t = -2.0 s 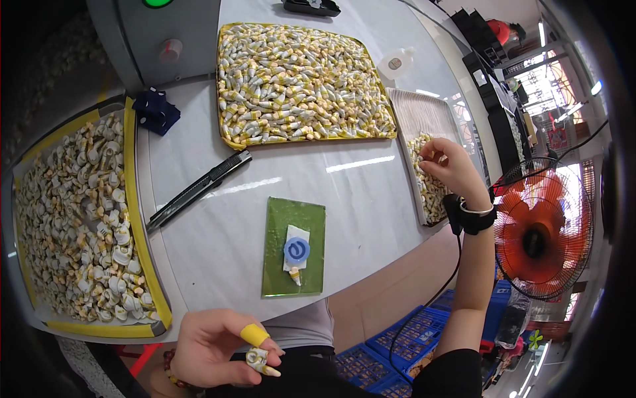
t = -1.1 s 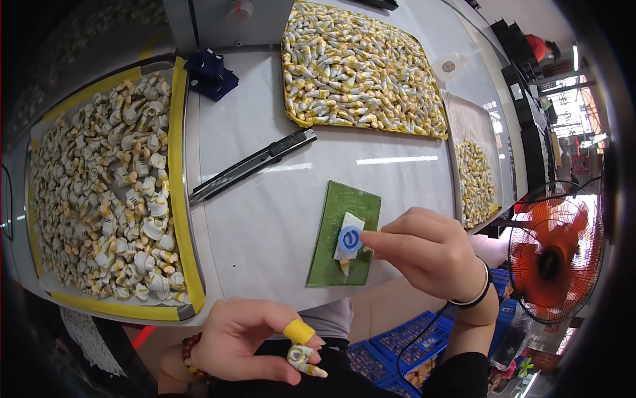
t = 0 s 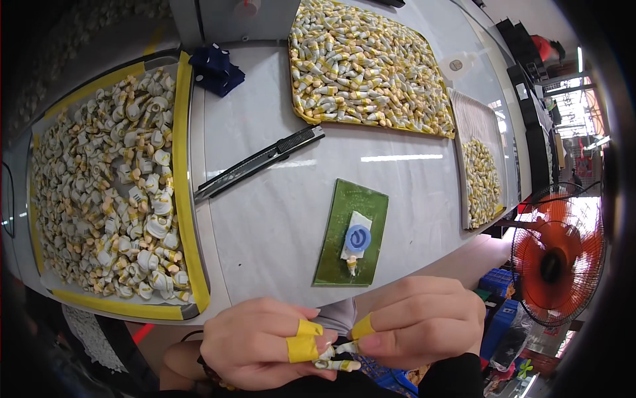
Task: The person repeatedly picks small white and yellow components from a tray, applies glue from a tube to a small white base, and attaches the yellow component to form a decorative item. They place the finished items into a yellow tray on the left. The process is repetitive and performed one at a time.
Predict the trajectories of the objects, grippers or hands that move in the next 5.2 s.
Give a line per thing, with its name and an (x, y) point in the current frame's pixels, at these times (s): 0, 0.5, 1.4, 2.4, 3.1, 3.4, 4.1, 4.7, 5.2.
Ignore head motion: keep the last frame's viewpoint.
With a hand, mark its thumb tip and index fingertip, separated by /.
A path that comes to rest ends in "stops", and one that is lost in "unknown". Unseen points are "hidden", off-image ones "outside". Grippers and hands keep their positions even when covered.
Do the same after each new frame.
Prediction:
white and yellow figurine body: (324, 355) (333, 359) (323, 354) (61, 50) hidden hidden hidden hidden hidden
small white and yellow figurine arm: (346, 348) (344, 353) (329, 359) hidden hidden hidden hidden hidden hidden
white and yellow figurine body: hidden hidden hidden hidden hidden (182, 396) (287, 360) (273, 356) (274, 364)
left hand: (323, 368)/(333, 342) (336, 373)/(334, 353) (319, 371)/(330, 338) (71, 53)/(70, 38) (41, 74)/(56, 54) outside/(195, 395) (268, 386)/(312, 359) (256, 378)/(283, 345) (259, 390)/(284, 351)
right hand: (354, 341)/(373, 340) (347, 347)/(368, 346) (344, 364)/(345, 348) (372, 350)/(381, 336) (472, 222)/(482, 210) (447, 147)/(449, 131) (436, 141)/(436, 129) (436, 140)/(433, 130) (442, 131)/(439, 126)

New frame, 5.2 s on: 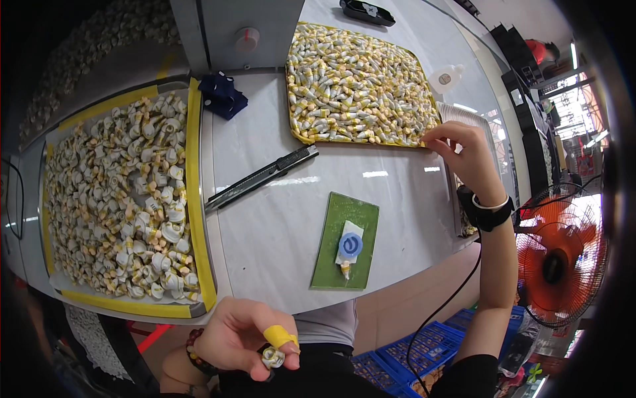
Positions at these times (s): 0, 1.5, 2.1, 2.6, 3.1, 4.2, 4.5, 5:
white and yellow figurine body: (272, 357) (303, 328) (324, 334) (331, 339) (326, 339) (304, 340) (306, 348) (305, 350)
small white and yellow figurine arm: (422, 142) (357, 248) (325, 318) (331, 321) (341, 344) (320, 349) (322, 360) (325, 359)
small white and yellow figurine arm: hidden hidden hidden hidden hidden (469, 170) (439, 195) (356, 251)
left hand: (257, 381)/(282, 345) (288, 339)/(311, 319) (306, 326)/(327, 333) (318, 330)/(336, 339) (331, 357)/(328, 324) (306, 358)/(312, 321) (305, 369)/(314, 332) (319, 374)/(303, 332)
right hand: (433, 143)/(430, 138) (377, 263)/(373, 249) (351, 320)/(344, 326) (353, 325)/(352, 320) (368, 341)/(354, 341) (472, 174)/(474, 170) (390, 259)/(379, 245) (380, 270)/(369, 255)

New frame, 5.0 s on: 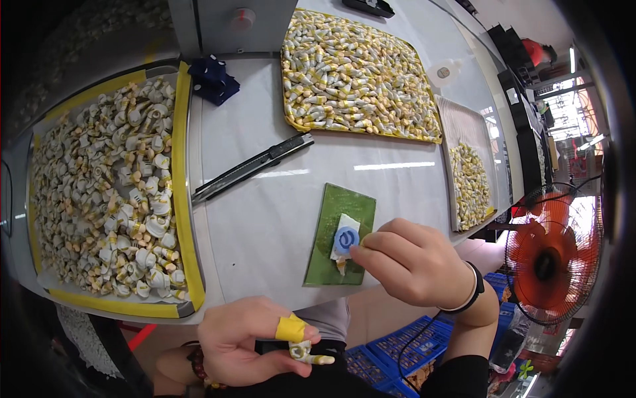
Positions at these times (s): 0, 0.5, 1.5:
white and yellow figurine body: (300, 350) (318, 351) (327, 353)
small white and yellow figurine arm: (322, 360) (340, 358) (348, 359)
small white and yellow figurine arm: (352, 246) (338, 345) (337, 344)
left hand: (315, 375)/(298, 332) (324, 364)/(320, 335) (331, 369)/(328, 346)
right hand: (377, 265)/(365, 250) (341, 337)/(360, 337) (337, 337)/(351, 339)

